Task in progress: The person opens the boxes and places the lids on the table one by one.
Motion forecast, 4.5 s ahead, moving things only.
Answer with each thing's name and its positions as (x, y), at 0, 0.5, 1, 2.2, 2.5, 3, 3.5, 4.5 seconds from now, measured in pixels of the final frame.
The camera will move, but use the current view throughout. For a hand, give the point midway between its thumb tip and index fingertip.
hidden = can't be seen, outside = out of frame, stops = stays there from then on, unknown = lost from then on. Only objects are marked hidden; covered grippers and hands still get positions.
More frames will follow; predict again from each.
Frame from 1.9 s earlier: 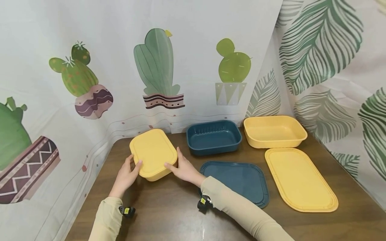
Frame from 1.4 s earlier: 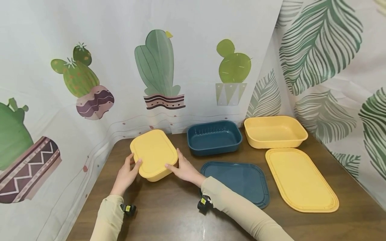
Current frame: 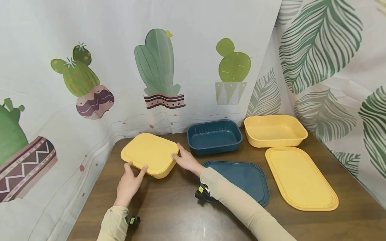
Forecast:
yellow plastic lid: (150, 153) (149, 153) (150, 153) (149, 152) (149, 152) (150, 151) (149, 150) (149, 145)
yellow plastic box: (152, 165) (152, 165) (152, 165) (150, 163) (149, 162) (150, 161) (149, 160) (151, 155)
left hand: (139, 165) (131, 160) (131, 159) (131, 165) (132, 167) (133, 162) (136, 162) unknown
right hand: (176, 148) (174, 151) (172, 155) (174, 146) (175, 144) (175, 148) stops

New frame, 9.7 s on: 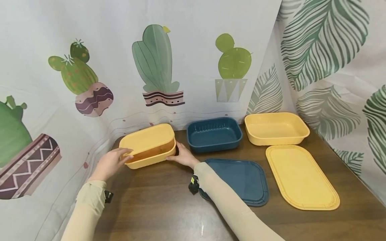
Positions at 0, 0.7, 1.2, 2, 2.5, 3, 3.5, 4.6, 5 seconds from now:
left hand: (133, 154) (135, 155) (135, 154) (135, 151) (137, 150) (138, 150) (139, 150) (137, 146) (134, 147)

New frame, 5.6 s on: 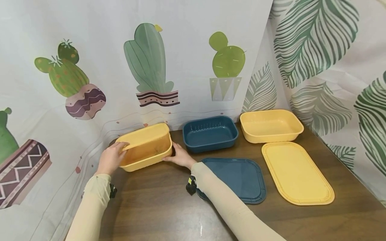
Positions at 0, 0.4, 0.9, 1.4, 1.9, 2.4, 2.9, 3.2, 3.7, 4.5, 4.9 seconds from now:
yellow plastic lid: (142, 136) (143, 134) (143, 132) (143, 130) (144, 128) (143, 128) (144, 127) (144, 126) (141, 124) (140, 125) (139, 127)
left hand: (128, 148) (128, 143) (129, 139) (131, 135) (130, 132) (130, 128) (130, 125) (130, 123) (127, 120) (124, 118) (123, 119)

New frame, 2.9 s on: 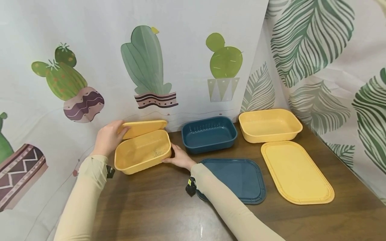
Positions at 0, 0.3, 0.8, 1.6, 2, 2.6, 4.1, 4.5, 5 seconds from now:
yellow plastic lid: (142, 129) (142, 128) (139, 126) (138, 127) (137, 129) (137, 130) (131, 133) (130, 133) (130, 137)
yellow plastic box: (143, 152) (143, 152) (143, 152) (143, 153) (143, 153) (143, 154) (145, 152) (147, 153) (149, 158)
left hand: (129, 127) (129, 125) (125, 122) (123, 120) (121, 121) (119, 123) (113, 124) (111, 122) (110, 125)

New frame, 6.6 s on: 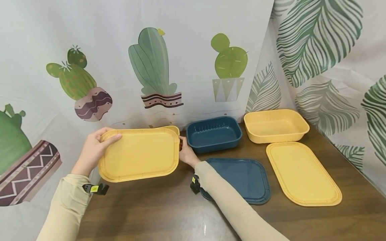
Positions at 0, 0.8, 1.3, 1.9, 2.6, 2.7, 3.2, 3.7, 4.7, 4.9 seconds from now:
yellow plastic lid: (139, 155) (137, 167) (136, 176) (137, 180) (141, 182) (143, 182) (146, 183) (146, 188) (153, 188) (153, 188)
yellow plastic box: (166, 129) (155, 136) (154, 140) (153, 142) stops
left hand: (121, 136) (123, 146) (123, 156) (123, 161) (127, 164) (127, 165) (130, 167) (134, 169) (140, 170) (141, 171)

